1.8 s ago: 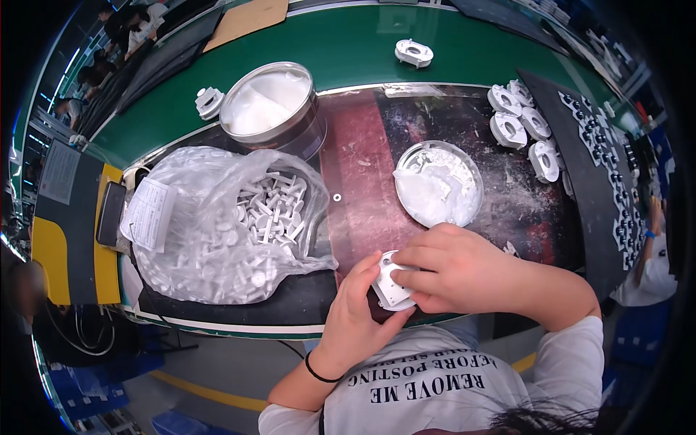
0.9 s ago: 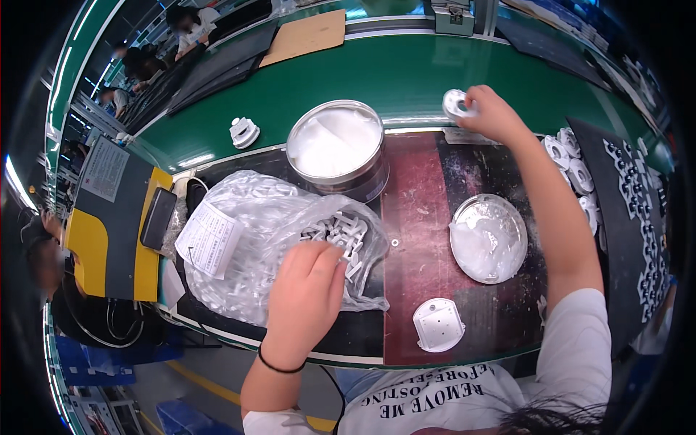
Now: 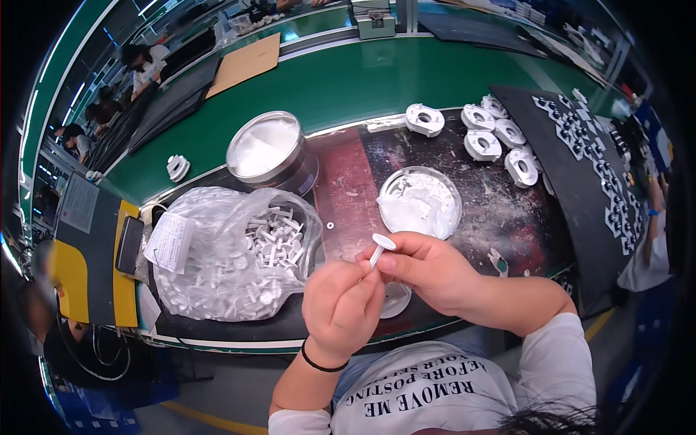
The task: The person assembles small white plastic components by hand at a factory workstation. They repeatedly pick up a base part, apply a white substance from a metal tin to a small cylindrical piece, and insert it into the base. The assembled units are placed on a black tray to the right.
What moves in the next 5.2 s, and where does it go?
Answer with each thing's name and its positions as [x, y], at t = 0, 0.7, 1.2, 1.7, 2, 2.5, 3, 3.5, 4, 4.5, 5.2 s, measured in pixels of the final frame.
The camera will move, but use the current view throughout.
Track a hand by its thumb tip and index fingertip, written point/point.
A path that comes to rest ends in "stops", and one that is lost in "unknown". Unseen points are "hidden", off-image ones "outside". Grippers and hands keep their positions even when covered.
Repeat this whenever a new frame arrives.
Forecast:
white plastic base with fitted plate: [394, 298] [394, 298] [394, 298] [394, 298] [394, 298] [394, 298] [386, 298] [386, 299] [387, 298] [368, 102] [304, 115]
white plastic pin with round head: [380, 248] [457, 206] [458, 205] [456, 208] [457, 209] [443, 237] [390, 273] [397, 274] [387, 279] [355, 90] [292, 105]
left hand: [376, 273]/[374, 273] [345, 301]/[341, 301] [346, 304]/[342, 300] unknown
right hand: [382, 259]/[361, 255] [467, 212]/[463, 204] [468, 210]/[465, 203] [466, 212]/[465, 205] [468, 212]/[466, 206] [442, 247]/[433, 244] [389, 285]/[382, 269] [388, 282]/[385, 270] [449, 284]/[434, 273] [481, 286]/[473, 281] [486, 296]/[480, 291]

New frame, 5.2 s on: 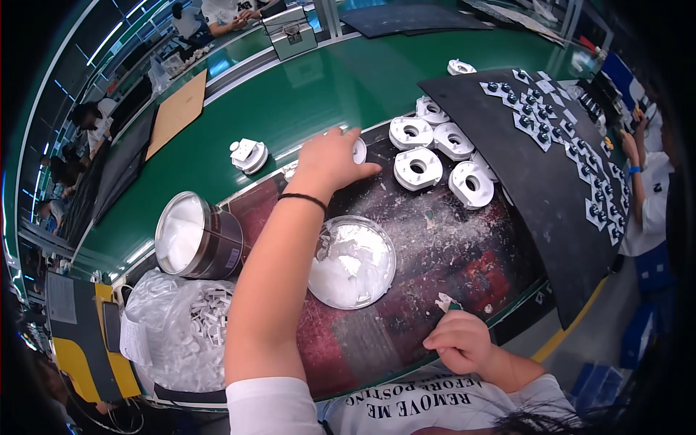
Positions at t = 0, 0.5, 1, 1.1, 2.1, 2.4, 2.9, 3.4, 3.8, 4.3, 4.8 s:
white plastic ring base: [350, 149] [287, 325] [333, 352] [331, 356] [331, 356] [331, 356] [331, 356] [331, 356] [331, 356] [331, 356] [328, 324]
metal plate with black lens: hidden hidden hidden hidden [595, 243] [595, 243] [592, 240] [596, 245] [384, 397] [321, 367] [385, 352]
left hand: [366, 161]/[350, 124] [312, 343]/[273, 314] [359, 368]/[324, 367] [356, 374]/[318, 369] [225, 321]/[220, 318] [224, 320]/[215, 314] [222, 328]/[213, 320] [228, 338]/[220, 328] [365, 393]/[365, 393] [318, 371]/[309, 361] [347, 340]/[313, 312]
right hand: [438, 343]/[427, 343] [442, 339]/[433, 341] [443, 334]/[433, 336] [444, 332]/[434, 335] [562, 295]/[566, 284] [590, 248]/[608, 237] [587, 245]/[606, 229] [582, 255]/[603, 223] [396, 405]/[379, 352] [347, 374]/[317, 352] [400, 359]/[397, 300]

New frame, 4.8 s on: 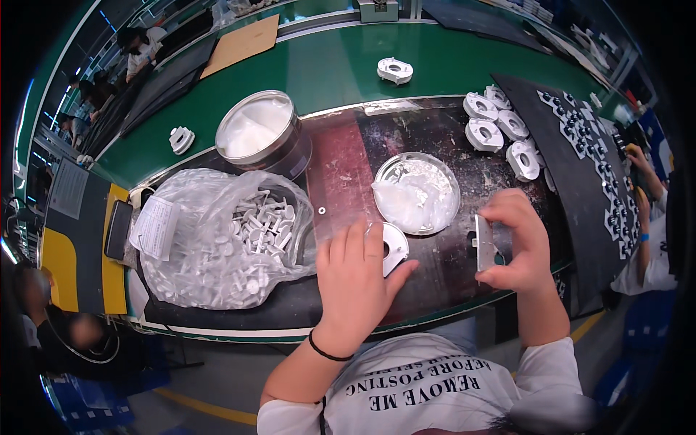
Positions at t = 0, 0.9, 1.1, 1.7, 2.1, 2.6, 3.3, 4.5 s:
white plastic ring base: [387, 248] [380, 282] [380, 280] [380, 281] [380, 281] [384, 282] [386, 287] [377, 284]
white plastic ring base: [395, 71] [395, 71] [395, 71] [395, 71] [395, 71] [303, 85] [461, 121] [454, 121]
metal plate with black lens: [483, 244] [377, 281] [375, 279] [375, 279] [377, 281] [382, 282] [388, 288] [378, 285]
left hand: [401, 269]/[381, 229] [379, 305]/[357, 243] [380, 307]/[362, 244] [377, 309]/[365, 247] [388, 311]/[378, 251] [397, 316]/[376, 261] [392, 323]/[372, 255] [386, 317]/[354, 248]
right hand: [470, 279]/[481, 215] [399, 297]/[375, 264] [403, 298]/[383, 272] [403, 302]/[386, 277] [403, 301]/[392, 277] [309, 99]/[311, 79] [467, 144]/[466, 120] [398, 307]/[387, 289]

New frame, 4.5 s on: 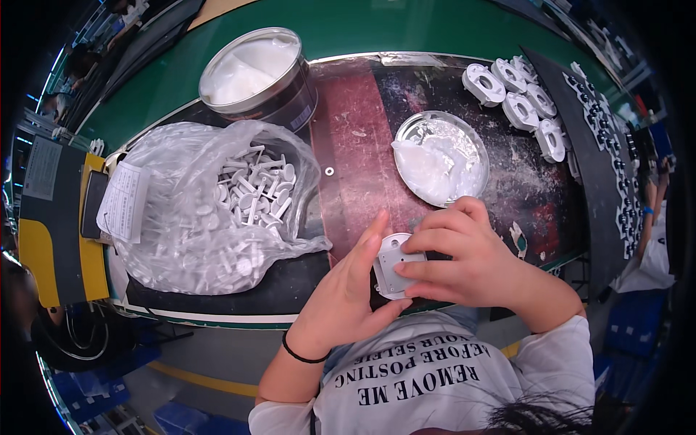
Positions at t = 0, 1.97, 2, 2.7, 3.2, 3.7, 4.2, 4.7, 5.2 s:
white plastic pin with round head: hidden hidden hidden [275, 174] [339, 194] [452, 247] [483, 181] [481, 181] [485, 185]
left hand: [400, 301]/[377, 224] [271, 204]/[268, 180] [273, 202]/[269, 177] [278, 186]/[277, 177] [332, 214]/[341, 207] [435, 287]/[463, 284] [349, 276]/[357, 269] [350, 277]/[357, 269] [356, 277]/[359, 267]
right hand: [418, 293]/[408, 272] [459, 277]/[458, 266] [460, 275]/[459, 265] [463, 269]/[464, 262] [441, 280]/[427, 261] [451, 260]/[430, 241] [490, 190]/[494, 183] [486, 188]/[492, 182] [491, 195]/[492, 184]

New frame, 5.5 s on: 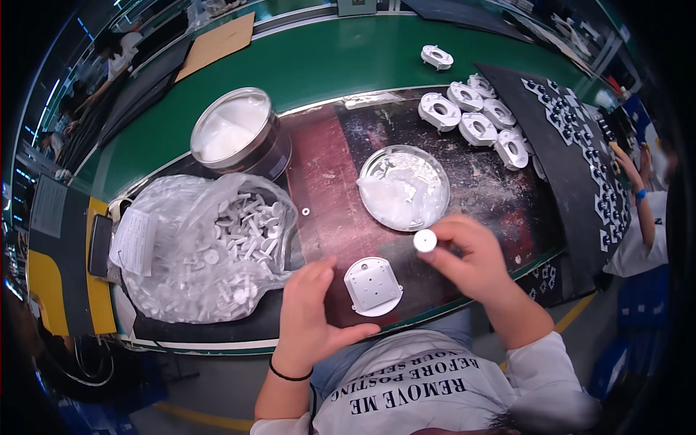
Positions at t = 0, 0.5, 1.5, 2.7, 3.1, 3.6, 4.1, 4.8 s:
white plastic ring base: [373, 287] [370, 291] [361, 292] [352, 275] [388, 50] [398, 32] stops
white plastic ring base: [436, 57] [436, 57] [436, 57] [436, 57] [436, 57] [436, 57] [312, 53] [369, 284]
white plastic pin with round head: [425, 240] [366, 265] [365, 265] [342, 249] [384, 28] [392, 22] stops
metal plate with black lens: [373, 287] [373, 290] [366, 292] [355, 275] [387, 49] [393, 31] stops
left hand: [373, 325]/[335, 268] [382, 320]/[355, 260] [384, 319]/[350, 261] [381, 305]/[339, 225] [382, 88]/[352, 42] [347, 93]/[312, 49] [305, 86]/[303, 70] [344, 306]/[314, 281]
right hand: [423, 253]/[421, 236] [379, 273]/[373, 261] [380, 270]/[377, 256] [470, 270]/[465, 252] [467, 280]/[464, 266] [465, 289]/[463, 277] [468, 273]/[465, 267] [546, 289]/[546, 282]

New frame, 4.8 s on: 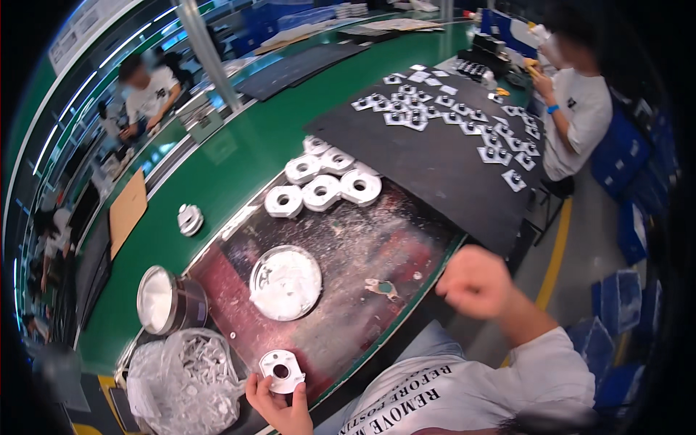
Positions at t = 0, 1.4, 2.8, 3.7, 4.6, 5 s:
white plastic ring base: [281, 371] [287, 373] [300, 368] stops
white plastic pin with round head: hidden hidden hidden hidden [248, 350] [295, 321]
metal plate with black lens: [514, 181] [317, 386] [300, 370] stops
left hand: [299, 386]/[267, 378] [319, 397]/[314, 399] [335, 379]/[259, 357] [293, 385]/[244, 363] [263, 361]/[259, 367] [295, 377]/[294, 376]
right hand: [450, 291]/[446, 285] [342, 389]/[300, 354] [325, 373]/[289, 363] [337, 372]/[298, 346] [277, 349]/[278, 360] [301, 329]/[288, 324]

